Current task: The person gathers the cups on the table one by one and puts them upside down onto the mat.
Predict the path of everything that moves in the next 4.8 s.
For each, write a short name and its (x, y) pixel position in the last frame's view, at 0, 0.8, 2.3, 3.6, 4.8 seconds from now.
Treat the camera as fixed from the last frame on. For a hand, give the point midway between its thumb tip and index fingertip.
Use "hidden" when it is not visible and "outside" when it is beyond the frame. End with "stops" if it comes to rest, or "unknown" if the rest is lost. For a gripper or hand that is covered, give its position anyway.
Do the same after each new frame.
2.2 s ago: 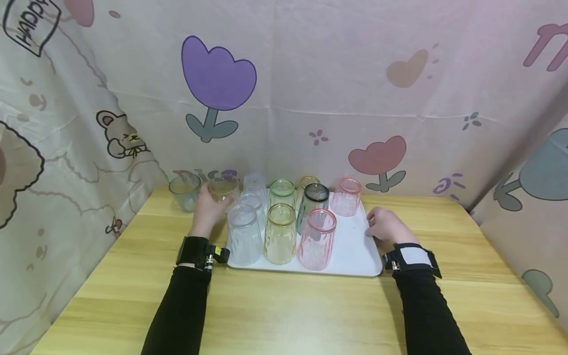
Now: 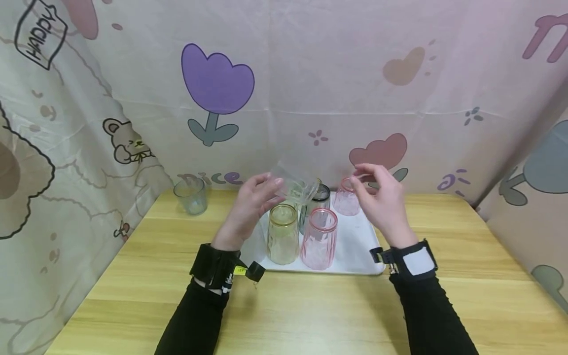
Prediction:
small clear glass cup: (295, 184) (308, 184) (360, 179) (350, 215) (347, 217)
left hand: (280, 178) (298, 184) (236, 182) (242, 218) (220, 184)
right hand: (360, 174) (318, 188) (368, 169) (352, 202) (369, 185)

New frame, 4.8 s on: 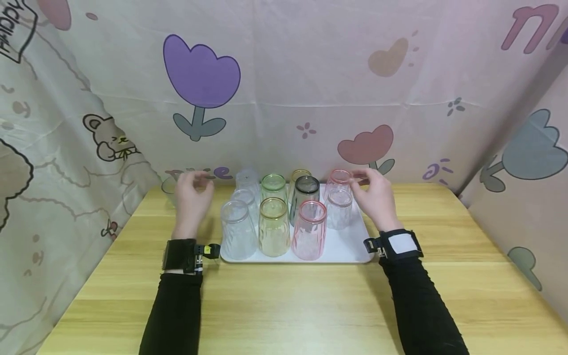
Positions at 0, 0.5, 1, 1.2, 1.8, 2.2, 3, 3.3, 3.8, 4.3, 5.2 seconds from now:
blue-tinted glass cup: (171, 191) (171, 191) (178, 190) (179, 189) (178, 190) (178, 189) (205, 166) (211, 160) (226, 156) (257, 160) (293, 185)
left hand: (209, 180) (170, 171) (172, 189) (175, 191) (175, 188) (175, 185) (194, 162) (200, 155) (214, 150) (248, 157) (290, 178)
right hand: (359, 177) (365, 196) (366, 211) (366, 213) (367, 214) (367, 215) (367, 216) (367, 216) (371, 188) (344, 166) (304, 190)

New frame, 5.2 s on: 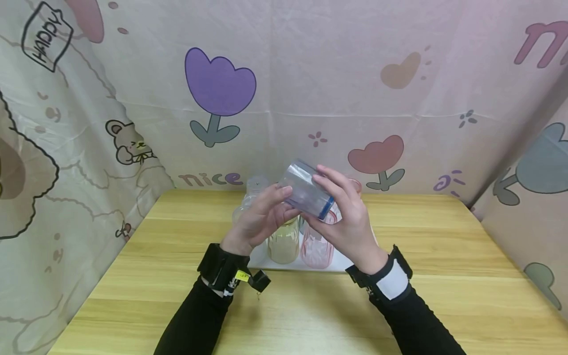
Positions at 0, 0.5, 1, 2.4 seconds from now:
blue-tinted glass cup: (307, 189) (336, 177) (367, 180) hidden
left hand: (302, 184) (286, 180) (246, 169) unknown
right hand: (315, 196) (346, 182) (383, 179) unknown

